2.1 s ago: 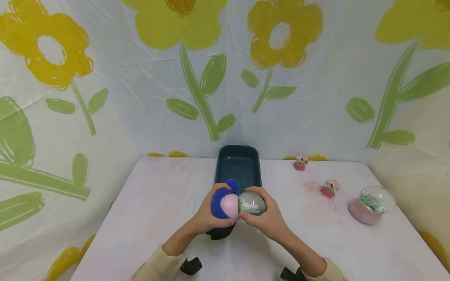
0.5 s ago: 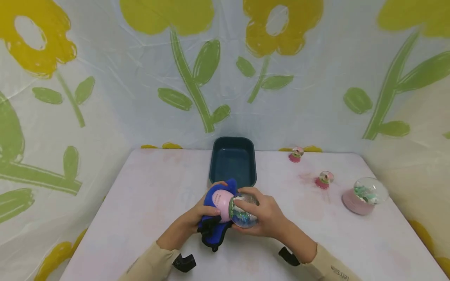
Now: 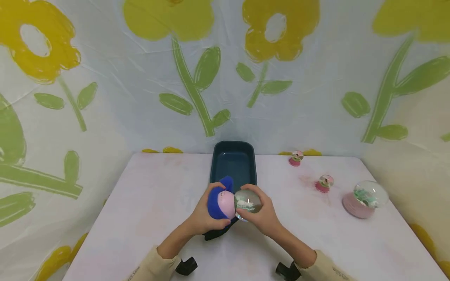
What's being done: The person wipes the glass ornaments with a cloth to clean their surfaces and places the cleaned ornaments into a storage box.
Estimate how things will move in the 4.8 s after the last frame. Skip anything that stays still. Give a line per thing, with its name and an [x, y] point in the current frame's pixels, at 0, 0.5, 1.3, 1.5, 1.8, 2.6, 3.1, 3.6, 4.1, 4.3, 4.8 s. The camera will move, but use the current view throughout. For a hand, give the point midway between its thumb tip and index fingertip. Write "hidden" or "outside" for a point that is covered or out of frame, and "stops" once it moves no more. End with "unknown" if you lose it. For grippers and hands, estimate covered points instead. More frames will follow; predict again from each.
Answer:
left hand: [235, 203] [229, 201] [233, 197] [235, 202] [228, 196] [236, 202] [231, 198] [232, 194] [235, 202] [231, 198] [232, 199]

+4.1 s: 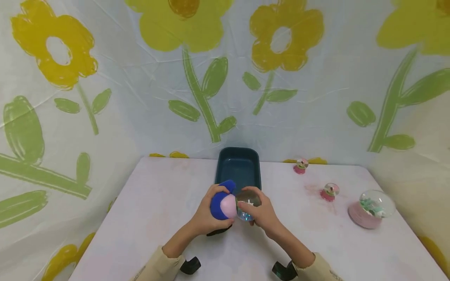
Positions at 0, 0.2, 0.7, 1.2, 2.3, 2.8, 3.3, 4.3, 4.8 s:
blue and black cleaning cloth: [220, 207] [216, 209] [219, 215] [216, 208] [211, 212] [211, 211] [211, 213] [208, 216] [203, 219]
medium snow globe with pale pink base: [240, 206] [235, 204] [238, 206] [237, 208] [248, 182] [249, 157] [239, 152] [232, 155] [232, 156]
left hand: [239, 206] [235, 202] [236, 202] [235, 208] [221, 205] [219, 205] [221, 206] [221, 210] [215, 211]
right hand: [248, 197] [243, 202] [245, 203] [245, 199] [260, 177] [256, 150] [247, 144] [240, 148] [238, 148]

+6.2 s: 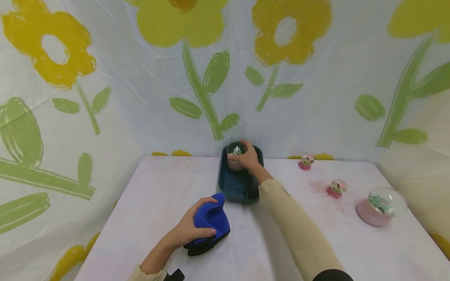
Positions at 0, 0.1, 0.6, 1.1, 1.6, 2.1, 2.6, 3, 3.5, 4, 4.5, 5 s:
blue and black cleaning cloth: [210, 223] [209, 224] [211, 224] [217, 224] [223, 219] [226, 223] [227, 222] [226, 223] [224, 220] [227, 214] [230, 211] [228, 210]
small snow globe with bright pink base: [306, 162] [306, 162] [306, 162] [306, 162] [306, 162] [308, 163] [306, 163] [307, 154] [305, 146] [277, 169] [249, 201] [238, 202]
left hand: [223, 215] [221, 216] [225, 216] [230, 216] [236, 213] [241, 214] [241, 215] [241, 214] [239, 210] [239, 204] [242, 199] [243, 196]
right hand: [242, 148] [243, 145] [263, 144] [304, 148] [316, 162] [314, 164] [314, 165] [312, 156] [308, 149] [283, 172] [257, 202] [249, 206]

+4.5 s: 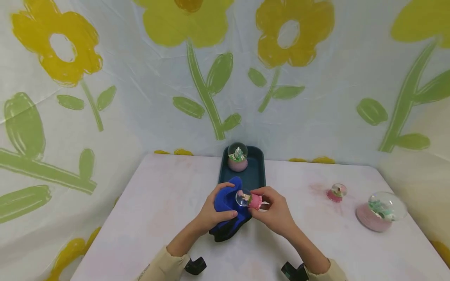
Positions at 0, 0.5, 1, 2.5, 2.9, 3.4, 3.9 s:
small snow globe with bright pink base: [248, 200] [238, 200] [235, 199] [234, 200] [238, 203] [233, 205] [238, 208]
left hand: [242, 198] [243, 195] [243, 198] [243, 199] [244, 206] stops
right hand: [257, 202] [249, 205] [248, 203] [247, 205] [248, 205] [244, 210] [247, 209]

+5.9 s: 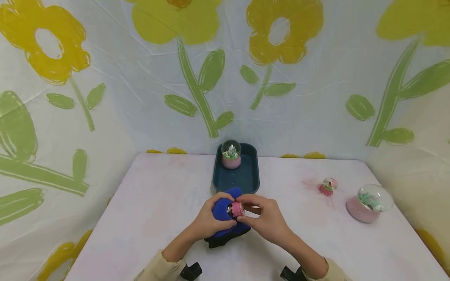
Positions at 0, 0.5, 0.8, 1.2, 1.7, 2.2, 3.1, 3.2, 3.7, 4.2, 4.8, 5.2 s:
small snow globe with bright pink base: [235, 209] [233, 204] [235, 202] [230, 201] [229, 201] [236, 204] [235, 206] [237, 208] [230, 207] [233, 212] [235, 206] [236, 203]
left hand: [242, 210] [240, 205] [241, 202] [238, 199] [238, 197] [241, 203] [242, 204] [243, 208] [238, 205] [238, 206] [240, 203] [244, 199]

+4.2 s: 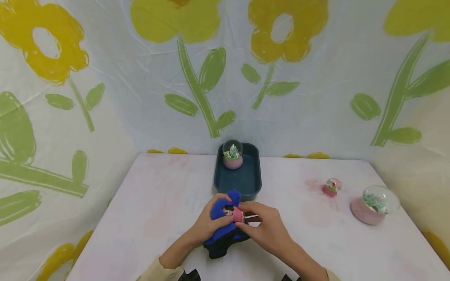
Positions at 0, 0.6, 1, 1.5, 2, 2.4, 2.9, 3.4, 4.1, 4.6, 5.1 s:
blue and black cleaning cloth: [224, 223] [226, 217] [228, 216] [232, 217] [225, 220] [228, 217] [225, 213] [222, 210] [221, 214] [221, 218] [223, 218]
small snow globe with bright pink base: [235, 214] [236, 207] [238, 205] [241, 209] [237, 210] [239, 210] [242, 213] [253, 202] [240, 207] [234, 211] [235, 209]
left hand: [240, 208] [242, 204] [245, 201] [248, 209] [243, 205] [245, 209] [240, 202] [233, 197] [234, 197] [236, 203] [239, 206]
right hand: [244, 216] [245, 210] [249, 208] [252, 208] [249, 214] [249, 210] [251, 215] [257, 202] [248, 206] [240, 212] [243, 212]

